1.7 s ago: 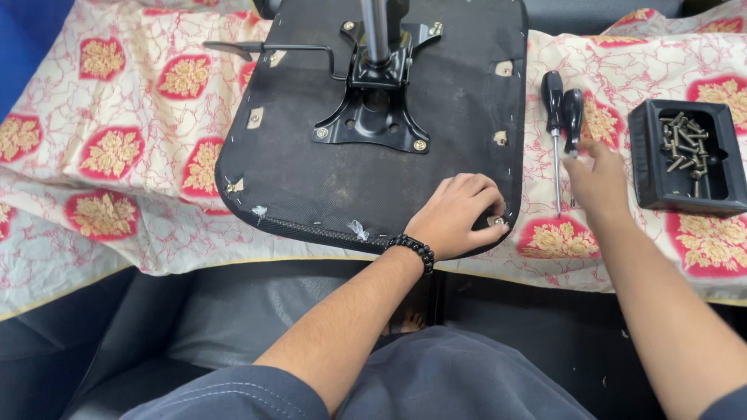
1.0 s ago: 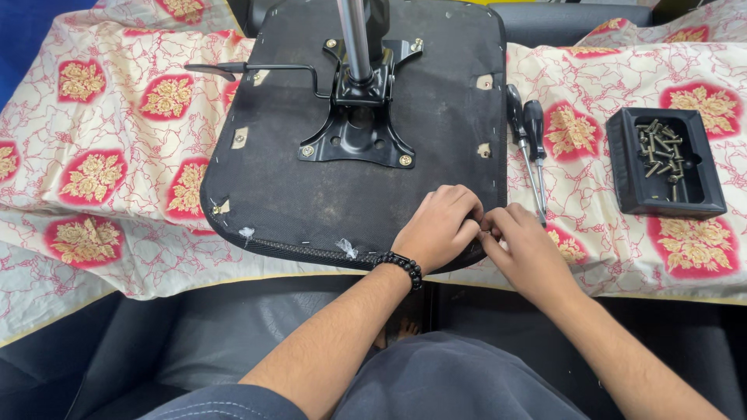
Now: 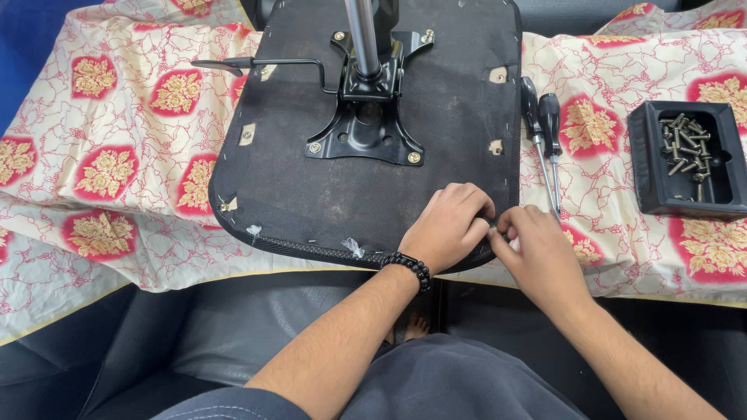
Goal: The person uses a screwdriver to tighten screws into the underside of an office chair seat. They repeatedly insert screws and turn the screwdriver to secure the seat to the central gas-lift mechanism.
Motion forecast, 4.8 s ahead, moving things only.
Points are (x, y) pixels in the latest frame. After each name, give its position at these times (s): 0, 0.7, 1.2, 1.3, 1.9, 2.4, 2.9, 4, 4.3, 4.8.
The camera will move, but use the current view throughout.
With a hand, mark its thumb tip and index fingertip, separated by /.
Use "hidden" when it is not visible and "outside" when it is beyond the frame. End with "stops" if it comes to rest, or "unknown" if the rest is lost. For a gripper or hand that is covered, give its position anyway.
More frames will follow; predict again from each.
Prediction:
left hand: (483, 223)/(485, 216) (486, 221)/(486, 222) (487, 222)/(488, 223) (487, 224)/(488, 224) (488, 223)/(487, 223) (487, 225)/(486, 225) (488, 223)/(489, 223) (471, 212)/(483, 202) stops

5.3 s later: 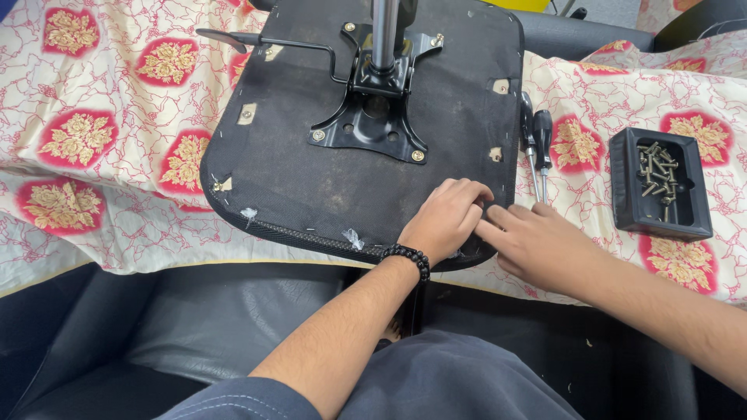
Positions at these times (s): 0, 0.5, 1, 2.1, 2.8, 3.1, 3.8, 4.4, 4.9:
right hand: (499, 252)/(485, 227) (499, 245)/(512, 233) (495, 244)/(498, 229) (507, 245)/(498, 227) (497, 244)/(515, 229) (496, 248)/(504, 227) (521, 247)/(509, 241) (523, 250)/(510, 237) (526, 251)/(508, 238)

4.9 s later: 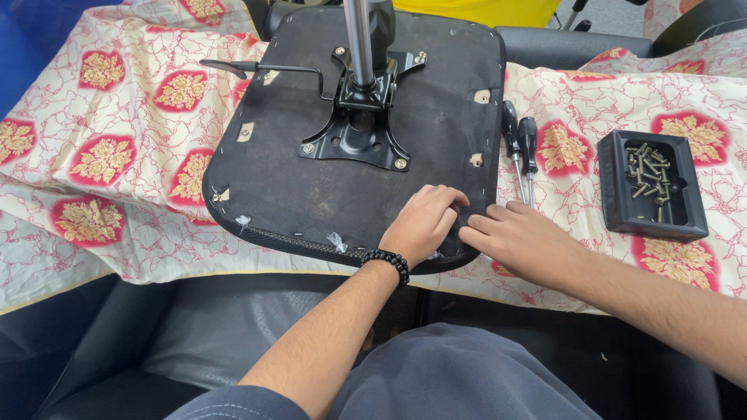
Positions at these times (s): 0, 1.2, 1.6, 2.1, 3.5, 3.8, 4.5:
left hand: (450, 208)/(462, 204) (461, 206)/(464, 203) (462, 206)/(465, 203) (459, 201)/(462, 201) (466, 245)/(465, 231) (467, 242)/(461, 227) (468, 239)/(462, 228)
right hand: (495, 250)/(477, 238) (489, 247)/(467, 232) (471, 249)/(472, 231) (491, 252)/(473, 238) (470, 248)/(454, 228) (468, 242)/(466, 228) (464, 248)/(463, 227)

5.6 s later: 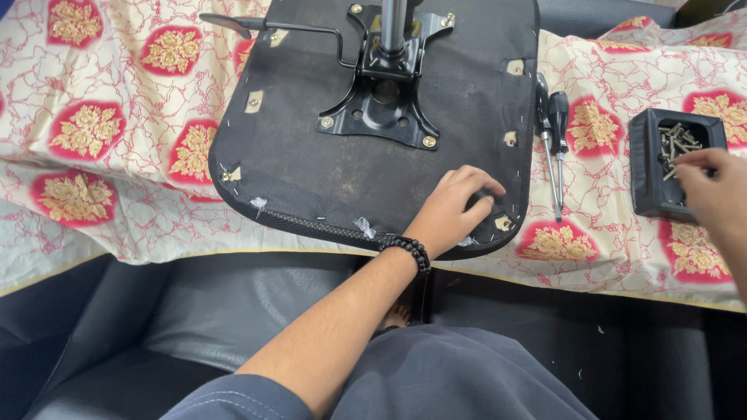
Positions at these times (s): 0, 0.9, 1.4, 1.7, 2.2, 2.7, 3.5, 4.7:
long black-handled screwdriver: (545, 132) (573, 135) (553, 119) (350, 131) (265, 120) (276, 122) (261, 129) (199, 142)
brass-coloured screw: (226, 175) (226, 175) (226, 175) (226, 175) (238, 182) (233, 179) (240, 183) (226, 183)
left hand: (489, 202)/(499, 193) (237, 157)/(239, 144) (260, 155)/(255, 152) (261, 162)/(254, 158) (261, 185)/(248, 165) (258, 183)/(257, 170) (270, 186)/(263, 179) (269, 180)/(253, 179)
right hand: (679, 165)/(677, 159) (572, 161)/(591, 166) (551, 104)/(548, 112) (327, 138)/(340, 131) (243, 122)/(248, 118) (256, 124)/(259, 125) (241, 143)/(243, 142) (198, 73)/(192, 99)

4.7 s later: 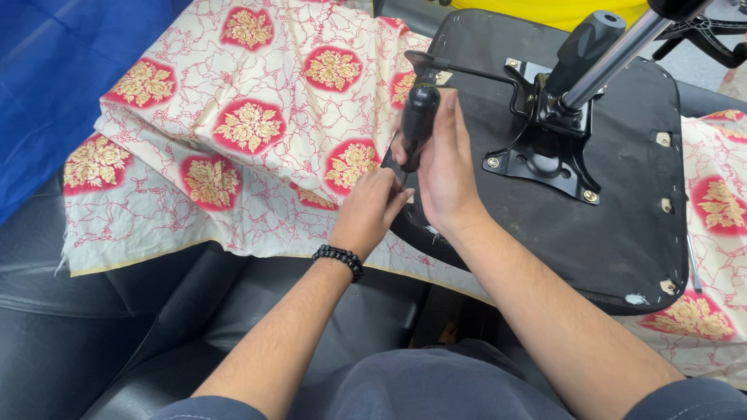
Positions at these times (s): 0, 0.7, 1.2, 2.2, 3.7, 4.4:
long black-handled screwdriver: (413, 149) (428, 146) (418, 145) (469, 146) (686, 198) hidden
brass-coloured screw: (403, 190) (405, 190) (405, 191) (410, 196) (380, 190) (388, 178)
left hand: (411, 194)/(394, 190) (414, 198)/(399, 192) (413, 193)/(395, 192) (408, 203)/(402, 193) (363, 186)/(367, 208) (351, 227)/(358, 241)
right hand: (457, 91)/(411, 110) (446, 107)/(428, 117) (468, 98)/(424, 104) (553, 82)/(477, 107) (524, 164)/(525, 160) (386, 185)/(399, 176)

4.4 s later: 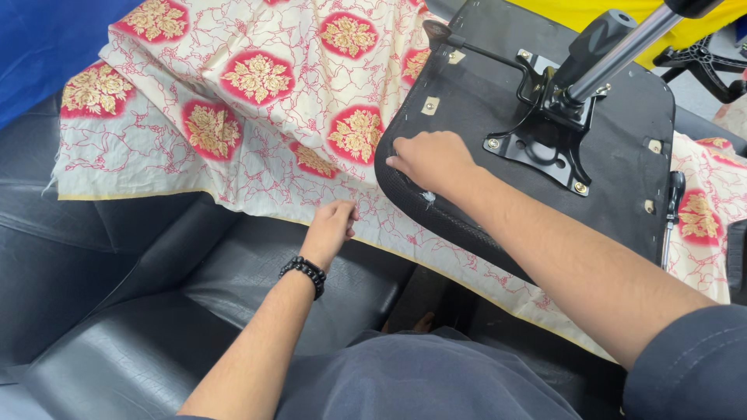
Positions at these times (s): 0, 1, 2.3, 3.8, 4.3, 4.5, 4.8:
left hand: (352, 201)/(357, 216) (375, 159)/(375, 144) (379, 156)/(380, 144) (370, 153)/(379, 151) stops
right hand: (393, 162)/(407, 155) (398, 162)/(410, 151) (403, 165)/(407, 145) (396, 166)/(399, 155) (401, 179)/(393, 162) (401, 183)/(391, 160) (400, 178)/(388, 157)

